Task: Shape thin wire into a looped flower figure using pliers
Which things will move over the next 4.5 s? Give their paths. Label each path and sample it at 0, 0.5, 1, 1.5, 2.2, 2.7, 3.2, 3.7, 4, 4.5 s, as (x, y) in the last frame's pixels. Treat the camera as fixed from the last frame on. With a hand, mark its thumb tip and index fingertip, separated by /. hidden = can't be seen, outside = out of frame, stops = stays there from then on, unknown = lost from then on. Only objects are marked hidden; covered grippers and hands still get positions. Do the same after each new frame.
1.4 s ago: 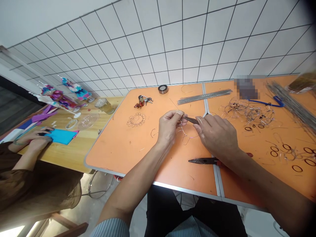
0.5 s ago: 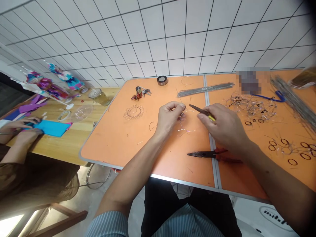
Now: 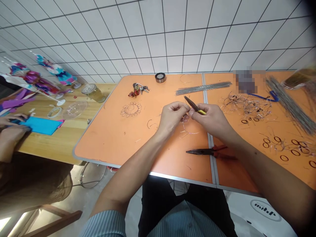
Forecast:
yellow-handled pliers: (197, 109) (198, 110) (206, 109) (200, 113) (202, 112) (199, 114) stops
left hand: (191, 106)/(189, 110) (190, 102)/(186, 107) (187, 100)/(184, 106) stops
right hand: (189, 112)/(193, 118) (190, 114)/(192, 117) (202, 109)/(203, 113) (198, 113)/(206, 116) (201, 112)/(206, 114) (199, 113)/(207, 116) (198, 113)/(208, 117) (197, 114)/(208, 119) (198, 114)/(208, 120) (199, 115)/(206, 117)

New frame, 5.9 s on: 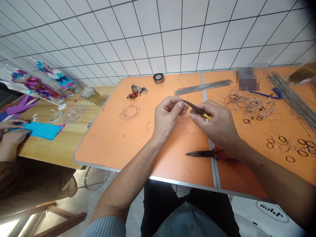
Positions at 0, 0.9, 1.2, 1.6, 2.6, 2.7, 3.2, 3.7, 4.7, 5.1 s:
yellow-handled pliers: (200, 112) (204, 113) (202, 113) (200, 112) (198, 113) (198, 113) (198, 113) (198, 113) (215, 103) (209, 115)
right hand: (192, 113)/(191, 115) (200, 115)/(208, 116) (198, 115)/(208, 117) (197, 114)/(207, 118) (193, 115)/(208, 120) (193, 115)/(207, 120) (193, 114)/(208, 119) (194, 114)/(209, 120) (213, 105)/(215, 108) (205, 115)/(207, 119)

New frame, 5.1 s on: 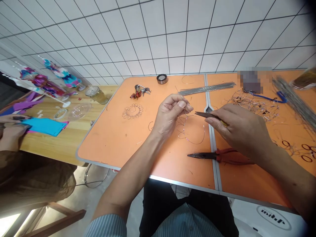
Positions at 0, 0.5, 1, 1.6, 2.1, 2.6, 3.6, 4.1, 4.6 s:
yellow-handled pliers: (212, 117) (207, 116) (213, 112) (220, 111) (214, 118) (209, 130) stops
thin looped wire piece: (191, 127) (193, 128) (199, 133) (204, 128) (189, 125) (193, 132) (196, 133) (201, 137) (198, 130)
left hand: (190, 100)/(183, 102) (197, 105)/(189, 108) (197, 107)/(190, 110) (196, 107)/(189, 110) (186, 102)/(181, 105) (195, 115)/(192, 116) (199, 130)/(201, 132) (203, 129)/(203, 130) (201, 119)/(197, 125)
right hand: (208, 117)/(210, 121) (197, 119)/(198, 120) (200, 114)/(203, 118) (205, 112)/(206, 115) (207, 120)/(207, 119) (202, 121)/(201, 123) (203, 118)/(204, 120) (202, 114)/(207, 115) (202, 119)/(206, 122)

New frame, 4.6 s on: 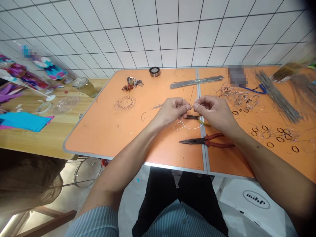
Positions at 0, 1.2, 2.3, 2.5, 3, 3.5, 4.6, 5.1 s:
left hand: (191, 107)/(188, 112) (192, 115)/(191, 119) (191, 113)/(192, 115) (191, 112)/(192, 115) (190, 111)/(191, 114) (190, 112)/(191, 114) (193, 102)/(190, 108) (191, 102)/(188, 108)
right hand: (192, 106)/(196, 109) (200, 104)/(193, 105) (200, 103)/(199, 107) (200, 104)/(198, 108) (199, 103)/(199, 105) (195, 109)/(199, 109) (192, 111)/(196, 111) (190, 113)/(194, 114)

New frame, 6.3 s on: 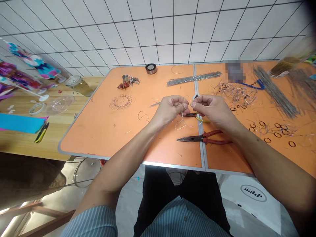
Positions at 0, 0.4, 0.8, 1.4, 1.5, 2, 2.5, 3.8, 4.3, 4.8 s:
left hand: (188, 105)/(187, 106) (185, 106)/(187, 104) (189, 111)/(191, 113) (189, 105)/(188, 108) (190, 105)/(189, 107) (191, 97)/(187, 102) (189, 101)/(186, 103) (191, 105)/(188, 108) (192, 103)/(189, 106) (190, 105)/(189, 106)

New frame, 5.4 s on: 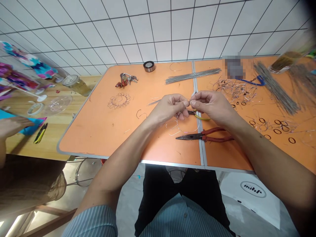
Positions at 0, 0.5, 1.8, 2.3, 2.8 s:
yellow-handled pliers: (197, 114) (197, 114) (199, 90) (194, 91) (202, 95)
thin looped wire piece: (180, 120) (181, 119) (176, 108) (176, 108) (173, 110)
left hand: (193, 102)/(187, 107) (193, 100)/(186, 108) (183, 87)/(177, 94) (178, 85)/(175, 90) (181, 81)/(176, 90)
right hand: (187, 105)/(191, 104) (185, 106)/(188, 106) (192, 97)/(193, 100) (184, 99)/(189, 101) (202, 97)/(206, 100)

